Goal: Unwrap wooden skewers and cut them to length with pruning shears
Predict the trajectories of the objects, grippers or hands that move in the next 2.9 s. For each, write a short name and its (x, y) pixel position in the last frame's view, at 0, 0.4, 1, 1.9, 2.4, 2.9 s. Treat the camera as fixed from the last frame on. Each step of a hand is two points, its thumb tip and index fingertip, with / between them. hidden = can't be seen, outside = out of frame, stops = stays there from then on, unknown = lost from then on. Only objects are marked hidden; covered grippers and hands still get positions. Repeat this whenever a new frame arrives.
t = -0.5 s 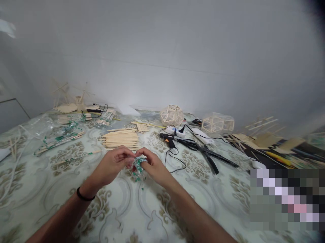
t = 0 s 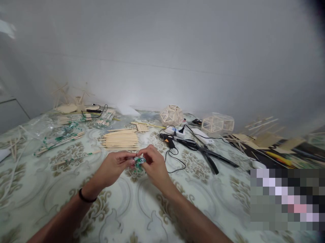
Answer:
knotted green and clear plastic wrappers: (138, 164) (136, 168) (134, 163) (112, 148) (71, 132) (75, 130)
bundle of wooden skewers: (60, 143) (60, 143) (60, 143) (60, 143) (60, 143) (73, 141)
left hand: (136, 162)/(139, 159) (133, 157)/(135, 158) (132, 156)/(130, 159) (110, 142)/(107, 144) (73, 138)/(69, 131) (68, 148)/(69, 145)
right hand: (142, 161)/(137, 158) (138, 164)/(136, 158) (133, 162)/(135, 157) (128, 165)/(128, 170) (129, 171)/(130, 179) (130, 173)/(131, 180)

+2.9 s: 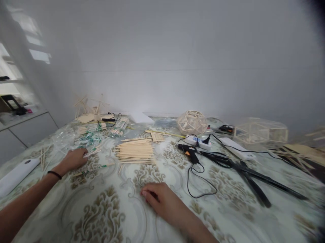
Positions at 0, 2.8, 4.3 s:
bundle of wooden skewers: (88, 155) (146, 190) (147, 203)
left hand: (85, 157)/(87, 154) (159, 190)/(162, 194) (155, 193)/(155, 195)
right hand: (145, 194)/(146, 203) (159, 189)/(159, 184) (155, 185)/(158, 193)

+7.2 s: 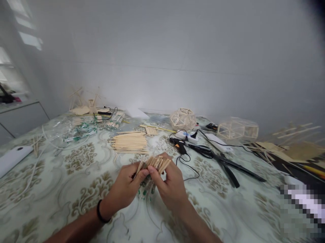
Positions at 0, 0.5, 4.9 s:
bundle of wooden skewers: (151, 172) (150, 172) (140, 165)
left hand: (148, 167)/(145, 179) (151, 175)/(150, 182) (149, 172)/(150, 176)
right hand: (151, 164)/(152, 172) (149, 164)/(140, 166) unknown

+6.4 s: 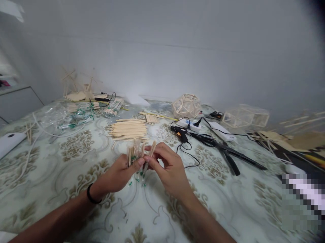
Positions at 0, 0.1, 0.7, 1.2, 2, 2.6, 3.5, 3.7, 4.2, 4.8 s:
bundle of wooden skewers: (140, 161) (139, 160) (141, 161) (144, 166) (142, 163) (146, 161) (151, 162) (149, 162) (149, 166) (149, 160)
left hand: (144, 159)/(152, 161) (143, 159)/(149, 164) (147, 164)/(149, 167) (147, 162)/(152, 165) (144, 164)/(141, 169) (148, 168)/(144, 172) (149, 167)/(152, 170) (150, 173)/(153, 177) (140, 155)/(149, 154) (145, 160)/(146, 164)
right hand: (146, 156)/(142, 152) (146, 156)/(143, 153) (144, 162)/(147, 167) (144, 157)/(145, 159) (143, 159)/(141, 161) (148, 153)/(144, 153) (142, 158)/(137, 156) (139, 159)/(131, 160) (135, 160)/(130, 168) (138, 164)/(132, 164)

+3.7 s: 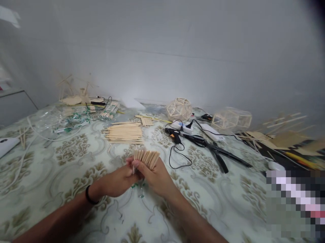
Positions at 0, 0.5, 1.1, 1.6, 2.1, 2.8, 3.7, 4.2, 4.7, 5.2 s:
bundle of wooden skewers: (144, 163) (143, 166) (144, 161) (143, 162) (151, 157) (150, 165) (171, 162) (131, 149) (122, 132) hidden
bunch of long green-printed plastic wrappers: hidden hidden hidden hidden hidden (140, 171) (128, 150) (69, 119) (92, 126) (126, 135)
left hand: (145, 174)/(148, 178) (135, 156)/(143, 155) (140, 161)/(141, 165) (143, 161)/(149, 164) (150, 183)/(148, 175) (148, 178)/(135, 181) (129, 155)/(125, 162) (76, 126)/(73, 132) unknown
right hand: (134, 160)/(127, 161) (130, 161)/(126, 169) (134, 165)/(128, 166) (133, 166)/(124, 166) (142, 152)/(140, 158) (163, 142)/(155, 154) (185, 129)/(193, 145) (134, 151)/(136, 154) (115, 134)/(118, 128) (118, 140)/(119, 136)

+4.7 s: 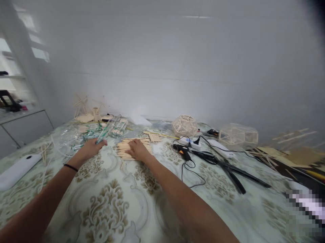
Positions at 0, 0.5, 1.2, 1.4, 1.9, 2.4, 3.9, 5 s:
bunch of long green-printed plastic wrappers: (110, 143) (142, 153) (155, 179) (156, 179) (158, 179) (158, 178) (160, 186) (150, 194)
right hand: (127, 151)/(129, 145) (138, 158)/(136, 154) (162, 171)/(157, 168) (162, 171)/(160, 171) (165, 168)/(165, 170) (169, 163)/(168, 168) (161, 186)/(153, 174) (175, 158)/(177, 179)

